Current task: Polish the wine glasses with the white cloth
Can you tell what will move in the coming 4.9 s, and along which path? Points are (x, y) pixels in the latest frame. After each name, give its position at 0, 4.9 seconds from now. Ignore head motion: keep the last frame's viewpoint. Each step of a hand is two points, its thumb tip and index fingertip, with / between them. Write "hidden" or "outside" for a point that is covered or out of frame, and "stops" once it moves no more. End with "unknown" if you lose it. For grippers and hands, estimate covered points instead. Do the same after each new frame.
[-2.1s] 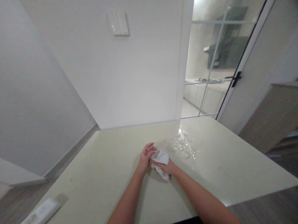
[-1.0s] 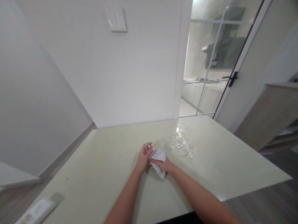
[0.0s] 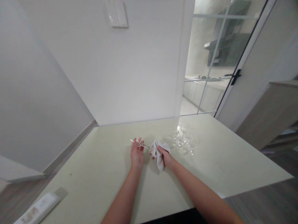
clear wine glass: (145, 146) (179, 144)

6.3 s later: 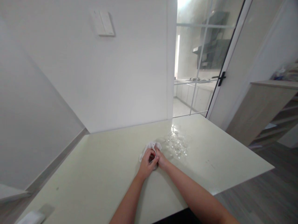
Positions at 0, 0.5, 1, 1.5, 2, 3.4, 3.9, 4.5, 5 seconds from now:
white cloth: (149, 151) (150, 151) (149, 151) (149, 158) (149, 160) (152, 163) (154, 167) (157, 169) (148, 169)
clear wine glass: (175, 135) (175, 135) (175, 135) (175, 135) (175, 135) (175, 135) (175, 135) (175, 132) (141, 138)
left hand: (158, 157)/(157, 157) (158, 157)/(156, 157) (155, 154)/(155, 156) (157, 159)/(156, 157) (155, 156)/(157, 152) (157, 156)/(158, 153) (159, 148)/(159, 145) (171, 131)/(174, 129) (137, 133)/(137, 133)
right hand: (154, 145)/(150, 153) (153, 146)/(149, 152) (153, 145)/(149, 151) (153, 146)/(149, 154) (151, 151)/(150, 155) (148, 155)/(148, 157) (149, 152)/(146, 154) (147, 152)/(145, 153) (144, 159)/(142, 158)

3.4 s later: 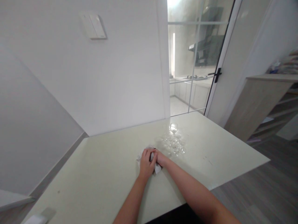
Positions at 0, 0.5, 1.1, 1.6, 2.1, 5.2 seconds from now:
white cloth: (151, 162) (153, 167) (156, 168) (147, 168) (150, 168) hidden
clear wine glass: (173, 134) (173, 134) (173, 131) (139, 138) (119, 151) (112, 153)
left hand: (156, 155)/(156, 152) (157, 147)/(157, 144) (169, 130)/(171, 127) (135, 134)/(135, 133) (118, 147)/(116, 147) (177, 141)/(179, 140)
right hand: (147, 155)/(147, 156) (147, 152)/(145, 153) (146, 152)/(144, 153) (143, 159)/(141, 158) (144, 159)/(143, 160) unknown

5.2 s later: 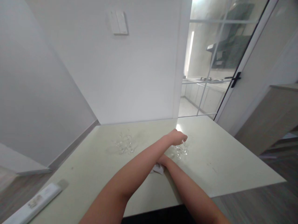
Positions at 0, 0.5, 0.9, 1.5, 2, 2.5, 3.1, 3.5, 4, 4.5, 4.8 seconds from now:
clear wine glass: (182, 148) (182, 148) (178, 134) (115, 172) (120, 165) stops
left hand: (182, 142)/(184, 141) (181, 142)/(183, 142) (172, 133)/(173, 133) (107, 166)/(108, 166) (115, 159)/(115, 158) (116, 156)/(115, 155) (117, 158)/(115, 155) (118, 158)/(116, 155) (119, 157)/(117, 155) stops

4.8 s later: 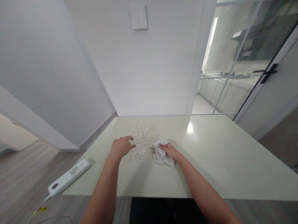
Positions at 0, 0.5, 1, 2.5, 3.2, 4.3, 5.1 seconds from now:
white cloth: (162, 154) (162, 154) (162, 154) (164, 144) (162, 145) stops
left hand: (134, 145)/(133, 141) (134, 144)/(133, 140) (135, 144)/(133, 140) (173, 166)/(170, 150) (172, 167)/(171, 158) stops
right hand: (159, 145)/(158, 147) (159, 145)/(158, 147) (159, 145)/(158, 147) (169, 137)/(158, 143) (167, 138)/(159, 141) (165, 139)/(161, 142) (165, 140)/(161, 142)

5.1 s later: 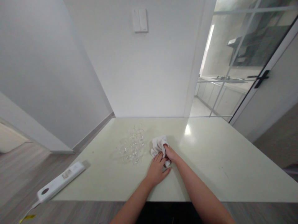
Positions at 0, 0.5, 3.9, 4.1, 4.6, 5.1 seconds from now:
clear wine glass: (133, 153) (133, 153) (133, 153) (133, 153) (134, 153) (138, 157)
left hand: (170, 169)/(169, 160) (170, 169)/(170, 160) (141, 168)/(139, 169) (135, 164)/(128, 160) (140, 158)/(135, 155) (144, 158)/(142, 158)
right hand: (163, 142)/(159, 144) (162, 143)/(158, 145) (161, 148)/(159, 146) (161, 148)/(159, 146) (162, 144)/(159, 146) (164, 142)/(159, 145)

